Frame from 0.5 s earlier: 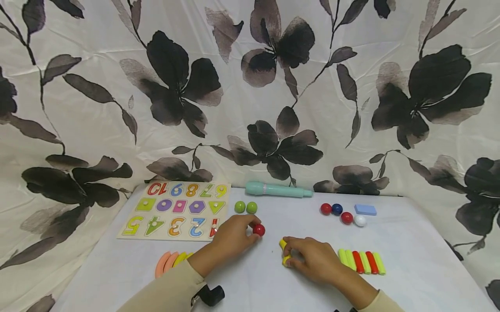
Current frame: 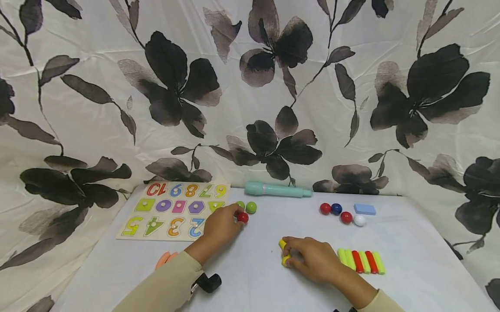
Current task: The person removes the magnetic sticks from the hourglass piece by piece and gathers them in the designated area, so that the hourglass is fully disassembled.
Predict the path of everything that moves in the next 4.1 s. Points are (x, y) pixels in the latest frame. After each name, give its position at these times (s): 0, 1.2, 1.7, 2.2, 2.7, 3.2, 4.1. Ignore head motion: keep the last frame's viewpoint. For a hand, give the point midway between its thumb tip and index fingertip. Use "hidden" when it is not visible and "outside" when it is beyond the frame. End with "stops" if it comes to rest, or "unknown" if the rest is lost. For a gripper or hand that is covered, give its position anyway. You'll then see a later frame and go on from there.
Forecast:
curved yellow magnetic stick: (286, 252) (287, 252) (286, 253) (279, 252) (271, 255) (252, 262) (208, 268)
left hand: (237, 217) (265, 239) (284, 253) (275, 253) (271, 254) (254, 261) (210, 267)

